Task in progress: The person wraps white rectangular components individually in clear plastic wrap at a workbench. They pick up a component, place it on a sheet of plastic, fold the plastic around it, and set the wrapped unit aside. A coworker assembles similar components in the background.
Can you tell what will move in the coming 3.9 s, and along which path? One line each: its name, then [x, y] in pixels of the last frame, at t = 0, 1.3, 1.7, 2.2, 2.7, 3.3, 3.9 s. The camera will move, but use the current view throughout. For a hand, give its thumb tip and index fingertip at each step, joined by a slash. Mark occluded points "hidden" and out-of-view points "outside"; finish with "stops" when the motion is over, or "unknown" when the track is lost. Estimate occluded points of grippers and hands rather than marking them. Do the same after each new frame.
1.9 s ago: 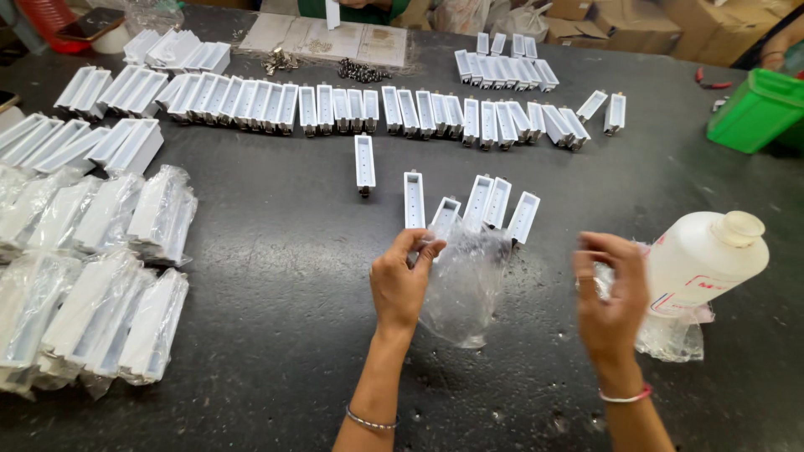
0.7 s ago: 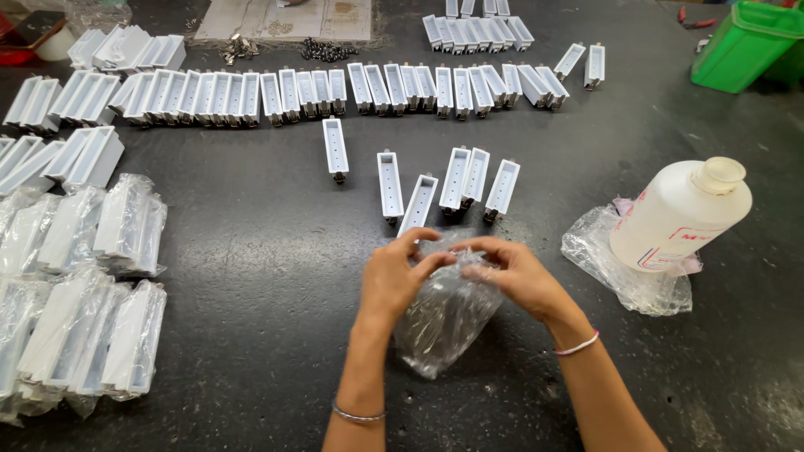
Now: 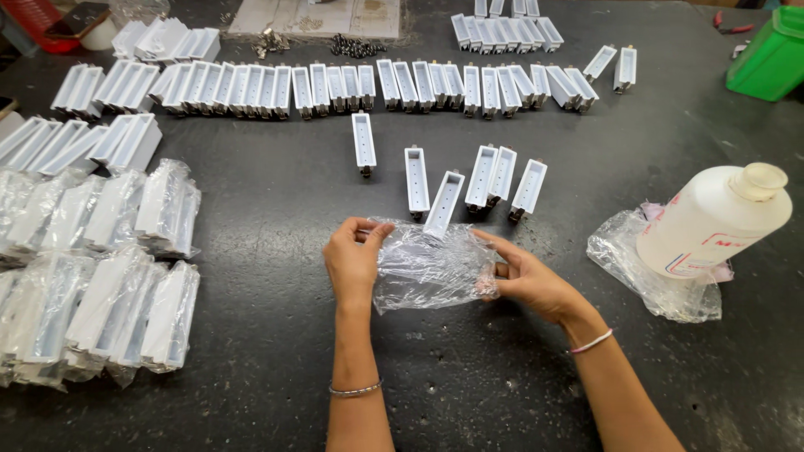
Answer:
clear plastic bag: [431, 266] [403, 260] [396, 252] [409, 268] [443, 269] [479, 279] [478, 282]
white rectangular component: [443, 205] [443, 205] [462, 242] [509, 258] [486, 256] [487, 269] [485, 278]
left hand: [387, 229]/[375, 233] [399, 260]/[412, 249] [397, 251]/[409, 241] [419, 271]/[428, 244] [491, 283]/[508, 261] [457, 254]/[454, 223] [464, 260]/[431, 236]
right hand: [478, 291]/[471, 233] [447, 268]/[453, 238] [450, 265]/[466, 253] [537, 260]/[537, 267] [502, 269]/[495, 272] [492, 292]/[490, 289] [494, 303]/[475, 295]

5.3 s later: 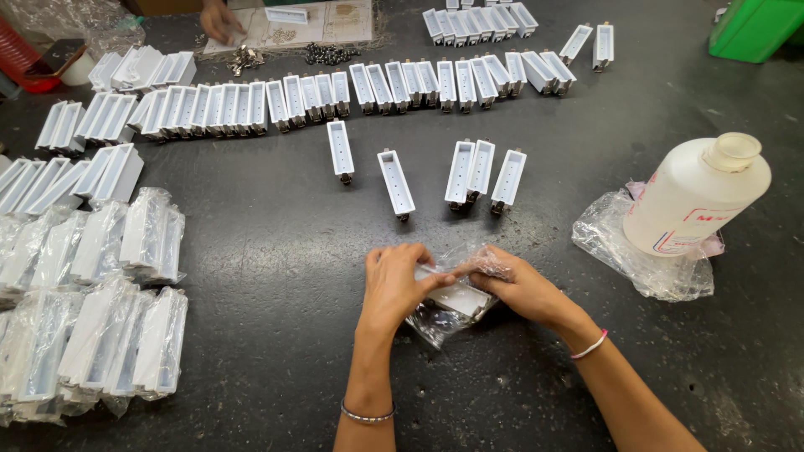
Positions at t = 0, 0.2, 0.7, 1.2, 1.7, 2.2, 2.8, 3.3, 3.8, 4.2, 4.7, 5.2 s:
clear plastic bag: [455, 299] [467, 301] [464, 302] [460, 296] [464, 287] [469, 296] [474, 284] [472, 296] [477, 288] [475, 289] [476, 282] [481, 265]
white rectangular component: [455, 295] [462, 301] [463, 300] [458, 305] [468, 290] [475, 301] [474, 289] [471, 302] [476, 296] [475, 298] [476, 286] [478, 269]
left hand: [453, 289]/[431, 270] [470, 284]/[433, 254] [467, 272]/[443, 258] [471, 247]/[459, 246] [455, 240]/[438, 233] [445, 242]/[444, 231] [475, 252]/[467, 246] [469, 254]/[453, 247] [479, 264]/[476, 236] [484, 265]/[484, 242] [481, 262]/[480, 246] [481, 263]/[471, 240]
right hand: [473, 280]/[457, 273] [482, 273]/[470, 267] [507, 250]/[502, 244] [472, 275]/[468, 248] [487, 269]/[474, 242] [496, 273]/[477, 249] [496, 258]/[480, 237] [489, 276]/[475, 248] [499, 270]/[487, 244] [496, 274]/[483, 249] [520, 236]/[501, 237] [502, 263]/[487, 239]

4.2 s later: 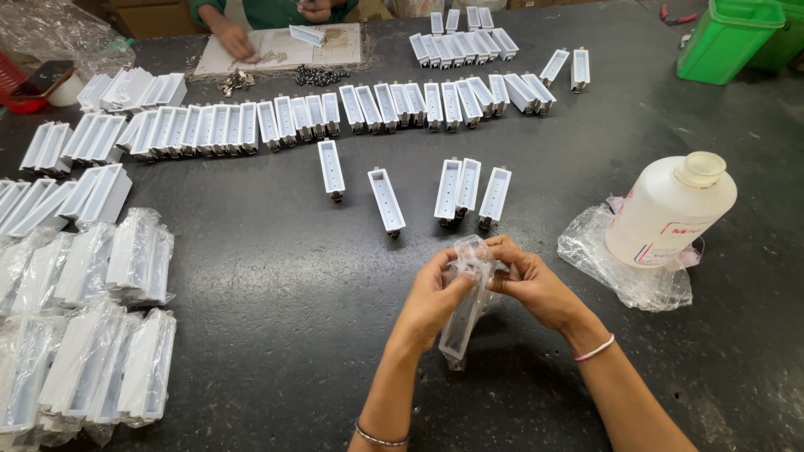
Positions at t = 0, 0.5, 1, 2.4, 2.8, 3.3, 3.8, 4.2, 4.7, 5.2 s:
clear plastic bag: [465, 300] [467, 292] [471, 276] [483, 274] [483, 275] [486, 277] [474, 275] [452, 269] [428, 293] [385, 282]
white rectangular component: [465, 309] [467, 296] [469, 280] [481, 278] [481, 279] [484, 280] [473, 278] [451, 272] [429, 293] [387, 281]
left hand: [473, 276]/[472, 254] [469, 273]/[468, 258] [470, 275]/[459, 253] [476, 278]/[479, 260] [478, 281]/[476, 262] [481, 285]/[485, 258] [469, 274]/[467, 257] [456, 267]/[444, 255] [414, 254]/[413, 246] [372, 237]/[379, 233]
right hand: [484, 285]/[471, 261] [505, 247]/[487, 249] [489, 274]/[474, 252] [496, 265]/[485, 259] [492, 273]/[485, 260] [490, 269]/[488, 261] [492, 276]/[477, 258] [481, 288]/[463, 255] [485, 267]/[474, 244] [482, 275]/[473, 264]

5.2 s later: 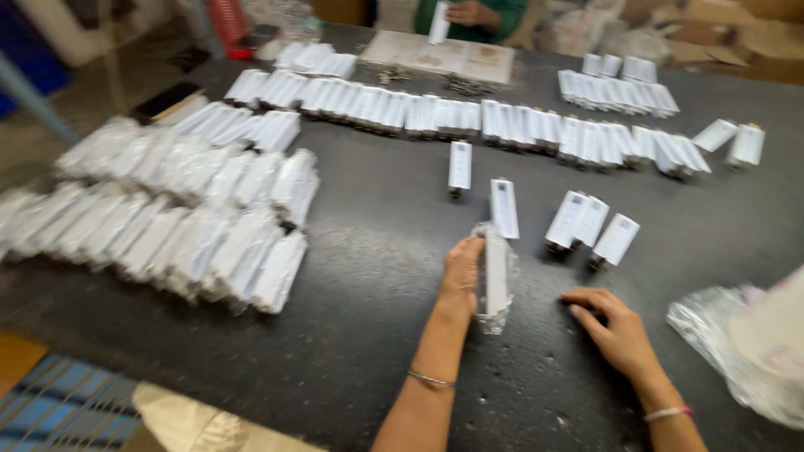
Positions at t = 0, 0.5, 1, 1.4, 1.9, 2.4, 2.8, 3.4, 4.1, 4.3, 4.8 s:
white plastic bottle: [773, 333] [773, 333] [773, 333] [773, 333] [773, 333] [773, 333] outside outside outside stops
clear plastic bag: [491, 277] [387, 236] [316, 270] [308, 264] [319, 271] stops
white rectangular component: [494, 277] [387, 236] [316, 270] [308, 264] [319, 271] stops
clear plastic bag: hidden hidden hidden hidden hidden [767, 336] [749, 331] [731, 291] [601, 276] [596, 273] [594, 303]
left hand: [486, 237]/[492, 236] [399, 221]/[386, 218] [343, 280]/[323, 240] [318, 272]/[306, 234] [515, 255]/[502, 215] [665, 309]/[635, 278] [685, 308]/[664, 311] [624, 280]/[634, 279] [538, 263]/[530, 248] [537, 258]/[530, 244] [539, 270]/[527, 255]
right hand: [576, 310]/[569, 297] [586, 306]/[577, 294] [587, 304]/[578, 291] [584, 308]/[577, 297] [574, 312]/[567, 301] [799, 306]/outside outside outside [796, 311]/outside outside [647, 280]/[638, 283]

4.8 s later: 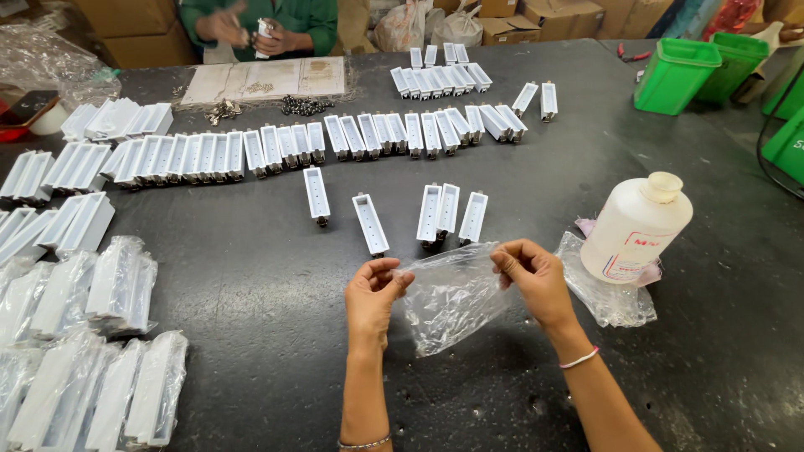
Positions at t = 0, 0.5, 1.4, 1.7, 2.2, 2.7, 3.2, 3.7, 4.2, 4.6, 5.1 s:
clear plastic bag: [455, 298] [457, 301] [413, 300] [405, 299] [388, 293] [375, 291] [363, 295] [375, 284] [396, 291] [434, 304] [454, 304]
white rectangular component: [472, 217] [472, 217] [472, 217] [472, 217] [472, 217] [472, 227] [473, 251] [443, 286] [412, 286] [430, 295] [452, 301]
left hand: [413, 274]/[399, 263] [410, 269]/[406, 269] [364, 264]/[355, 268] [357, 257]/[341, 267] [436, 297]/[425, 281] [417, 288]/[421, 266] [404, 281]/[405, 252] [425, 281]/[428, 256] [450, 291]/[457, 261] [481, 301]/[482, 264] [412, 292]/[396, 281]
right hand: [496, 252]/[492, 256] [499, 254]/[492, 264] [457, 317]/[448, 249] [452, 323]/[446, 252] [450, 283]/[433, 263] [457, 266]/[477, 253] [509, 254]/[507, 259] [469, 282]/[469, 288] [460, 305]/[448, 301] [489, 312]/[485, 320] [488, 307]/[492, 307]

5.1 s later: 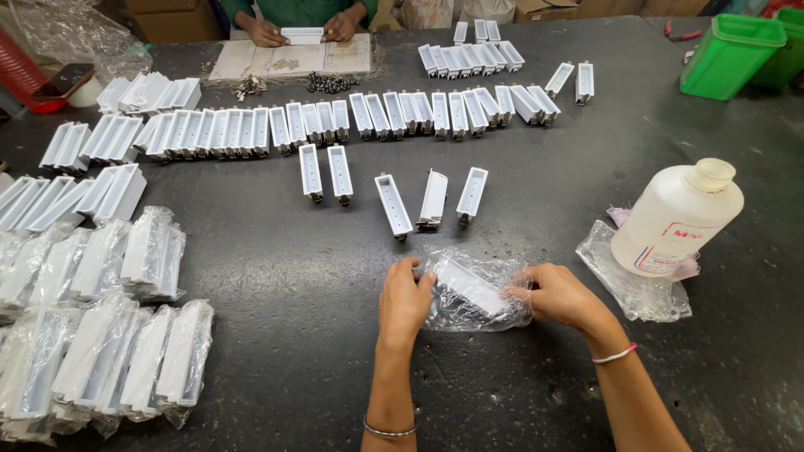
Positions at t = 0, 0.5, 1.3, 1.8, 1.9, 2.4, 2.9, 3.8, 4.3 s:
clear plastic bag: [475, 290] [475, 295] [481, 305] [464, 258] [468, 254] [483, 256] [469, 289] [464, 314] [463, 310]
white rectangular component: [471, 288] [451, 291] [466, 310] [469, 254] [475, 255] [484, 265] [479, 305] [471, 322] [460, 321]
left hand: [431, 276]/[415, 263] [443, 275]/[428, 249] [461, 292]/[458, 291] [451, 254]/[443, 257] [464, 258]/[457, 261] [468, 257]/[475, 229] [476, 258]/[470, 247] [461, 260]/[450, 252] [462, 261]/[460, 245]
right hand: [509, 295]/[513, 295] [494, 314]/[477, 301] [533, 267]/[525, 263] [492, 270]/[480, 259] [480, 271]/[473, 253] [509, 257]/[493, 238] [496, 286]/[474, 265] [478, 289]/[461, 272] [474, 292]/[466, 280]

